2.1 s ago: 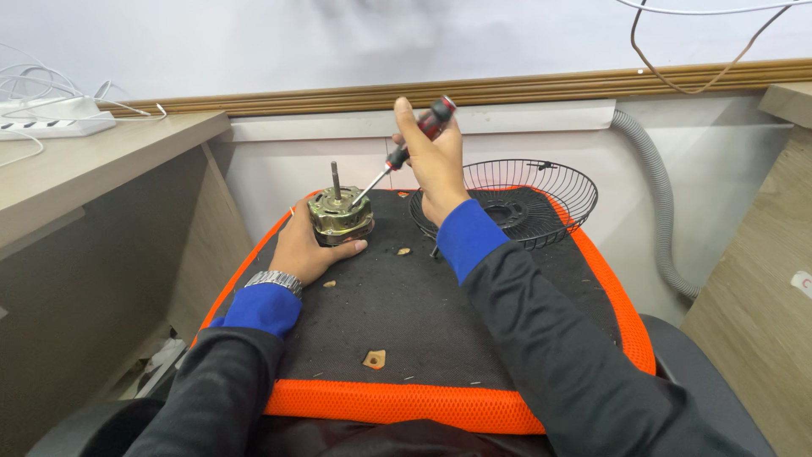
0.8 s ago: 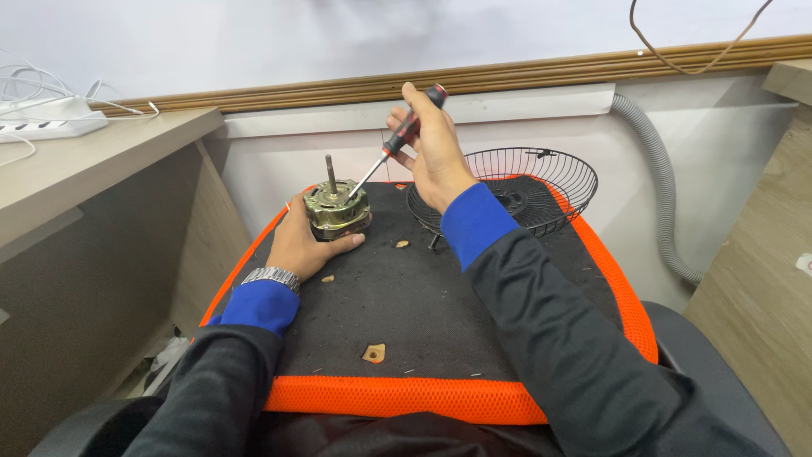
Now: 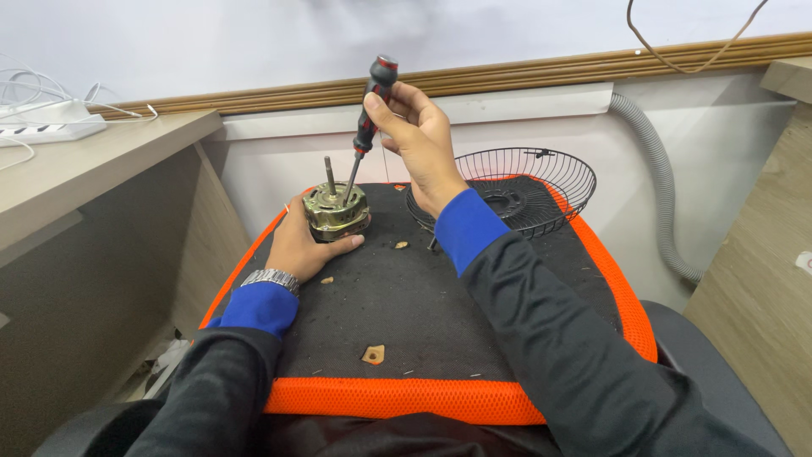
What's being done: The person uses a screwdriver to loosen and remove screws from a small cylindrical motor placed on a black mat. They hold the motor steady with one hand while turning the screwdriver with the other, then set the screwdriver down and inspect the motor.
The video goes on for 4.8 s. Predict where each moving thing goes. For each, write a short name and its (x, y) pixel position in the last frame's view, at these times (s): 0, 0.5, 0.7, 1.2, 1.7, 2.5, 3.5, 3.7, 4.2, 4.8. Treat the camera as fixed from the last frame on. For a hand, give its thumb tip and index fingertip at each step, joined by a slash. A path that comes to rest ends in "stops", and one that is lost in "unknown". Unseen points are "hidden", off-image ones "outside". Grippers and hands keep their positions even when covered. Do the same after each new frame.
red and black screwdriver: (364, 136) (378, 141) (399, 151) (398, 150) (399, 151) (394, 147) (385, 262) stops
cylindrical metal fan motor: (336, 212) (337, 212) (337, 210) (336, 212) (336, 211) (336, 212) (301, 209) stops
left hand: (359, 242)/(315, 192) (360, 242)/(315, 191) (359, 242)/(314, 193) (359, 242)/(314, 193) (359, 242)/(314, 193) (360, 241)/(314, 193) (330, 230)/(273, 199) (329, 230)/(275, 198) (327, 231)/(273, 199) (327, 231)/(279, 195)
right hand: (377, 104)/(383, 95) (382, 100)/(394, 97) (413, 95)/(416, 101) (399, 99)/(410, 104) (392, 104)/(415, 104) (399, 101)/(416, 103) (346, 203)/(353, 185) (343, 188)/(345, 161) (341, 203)/(340, 195) (358, 191)/(354, 183)

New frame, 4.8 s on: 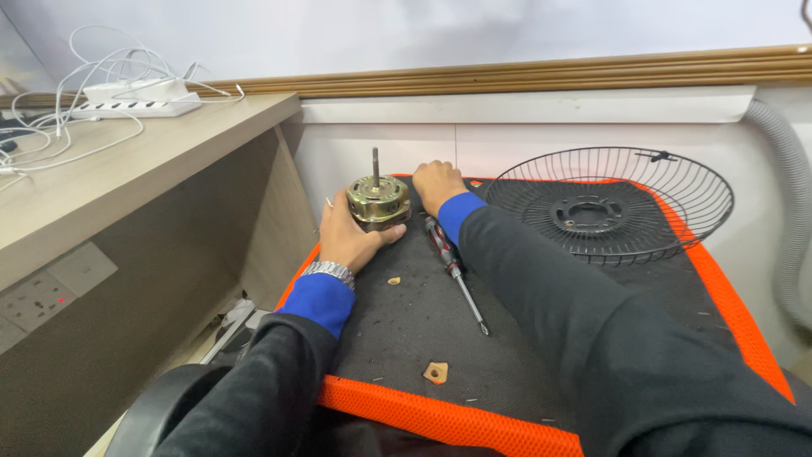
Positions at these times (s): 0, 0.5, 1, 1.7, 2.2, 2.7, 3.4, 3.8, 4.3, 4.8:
red and black screwdriver: (452, 264) (452, 264) (452, 264) (452, 264) (452, 264) (452, 264) (461, 204) (445, 148) (425, 167) (452, 162)
small metal screw: hidden (440, 170) (412, 194) hidden hidden hidden hidden hidden hidden hidden
left hand: (401, 230)/(356, 187) (387, 239)/(371, 175) (410, 240)/(357, 190) (408, 242)/(364, 186) (409, 240)/(364, 188) stops
right hand: (432, 187)/(429, 178) (429, 176)/(424, 173) (421, 184)/(413, 179) (409, 216)/(404, 212) (411, 220)/(406, 217) (404, 222)/(406, 215) (444, 175)/(456, 167) (437, 128)/(496, 56) (419, 158)/(447, 87) (463, 132)/(495, 83)

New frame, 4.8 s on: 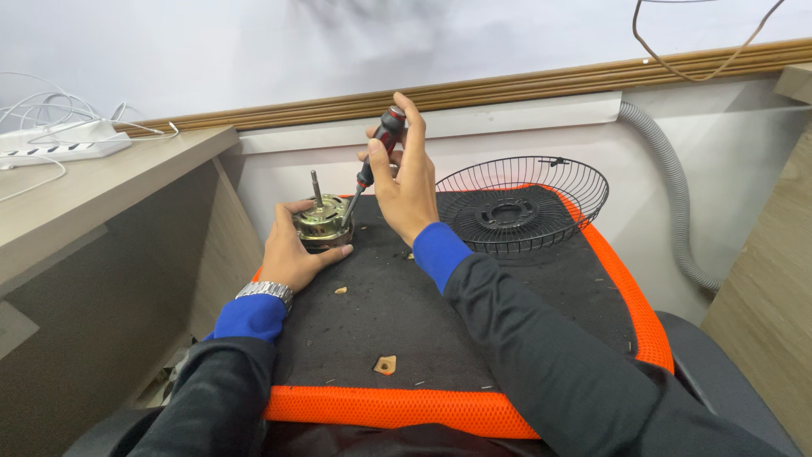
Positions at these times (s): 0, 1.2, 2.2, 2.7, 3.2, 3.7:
right hand: (373, 142)/(394, 99) (373, 140)/(400, 92) (348, 153)/(373, 100) (347, 157)/(371, 101) (362, 146)/(378, 92) (369, 150)/(392, 98)

